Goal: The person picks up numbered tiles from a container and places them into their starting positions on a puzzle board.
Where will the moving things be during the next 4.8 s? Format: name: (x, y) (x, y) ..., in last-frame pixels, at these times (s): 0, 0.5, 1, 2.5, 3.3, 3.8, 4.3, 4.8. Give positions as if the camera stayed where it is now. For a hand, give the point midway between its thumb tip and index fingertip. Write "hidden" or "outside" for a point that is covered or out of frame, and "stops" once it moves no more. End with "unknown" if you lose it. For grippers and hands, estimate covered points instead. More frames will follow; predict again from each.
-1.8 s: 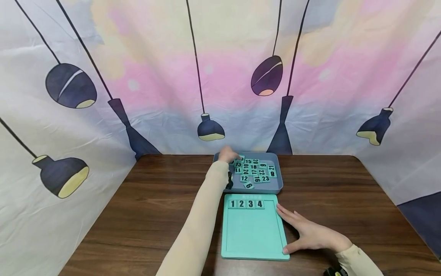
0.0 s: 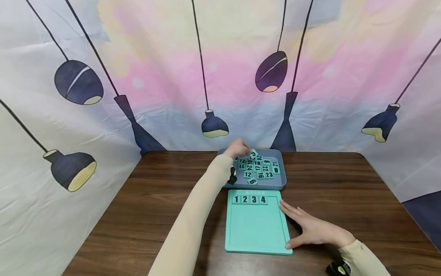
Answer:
mint green number 5 tile: (253, 155) (271, 170) (276, 191) (273, 200) stops
left hand: (246, 151) (266, 167) (273, 187) (268, 202) (249, 167) (248, 174) (248, 182) (248, 182)

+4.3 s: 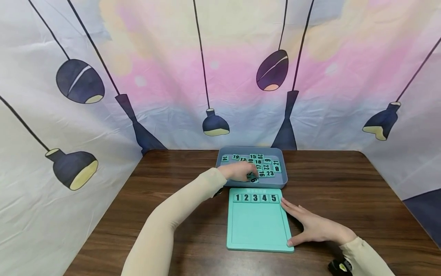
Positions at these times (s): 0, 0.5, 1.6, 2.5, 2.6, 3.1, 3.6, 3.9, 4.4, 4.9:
mint green number 6 tile: (254, 179) (253, 179) (238, 184) (236, 205) stops
left hand: (250, 181) (250, 181) (233, 187) (231, 209) (231, 209) (232, 209) (233, 207) (233, 207) (231, 189) (230, 158)

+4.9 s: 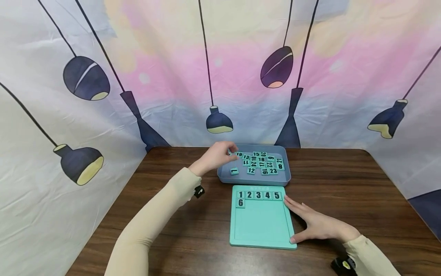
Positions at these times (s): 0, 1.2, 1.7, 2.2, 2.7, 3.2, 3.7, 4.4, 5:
mint green number 7 tile: (234, 171) (233, 171) (234, 170) (238, 162) (249, 178) (252, 201) (254, 210) (250, 207) (249, 203)
left hand: (233, 155) (231, 169) (229, 173) (233, 163) (244, 181) (249, 206) (250, 214) (252, 213) (245, 204)

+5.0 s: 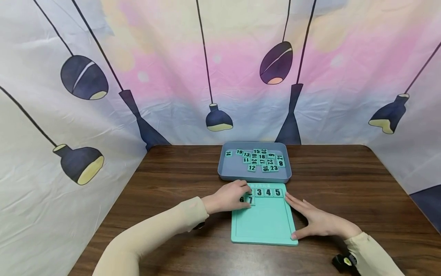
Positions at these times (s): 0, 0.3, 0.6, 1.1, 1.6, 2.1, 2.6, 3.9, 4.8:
left hand: (246, 202) (243, 201) (243, 201) (243, 187) (244, 158) (269, 147) (278, 151) (278, 166) (274, 161)

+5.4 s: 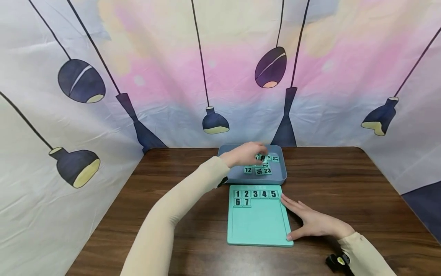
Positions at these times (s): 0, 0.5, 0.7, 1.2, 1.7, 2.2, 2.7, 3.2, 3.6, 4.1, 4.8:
mint green number 8 tile: (263, 158) (259, 193) (258, 202) (260, 205) (260, 205) (261, 203) (256, 202) stops
left hand: (261, 162) (256, 197) (256, 207) (260, 213) (254, 209) (257, 208) (252, 203) (254, 197) (260, 161) (263, 146) (267, 155)

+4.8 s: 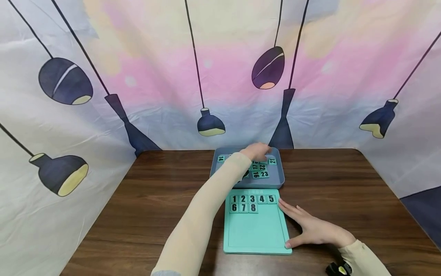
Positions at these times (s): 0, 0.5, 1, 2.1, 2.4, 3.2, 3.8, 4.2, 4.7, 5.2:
mint green number 9 tile: (264, 160) (264, 160) (266, 158) (265, 195) (262, 206) stops
left hand: (264, 157) (260, 161) (262, 157) (261, 198) (257, 209) (260, 210) (261, 215) (258, 195) (246, 157) (244, 151)

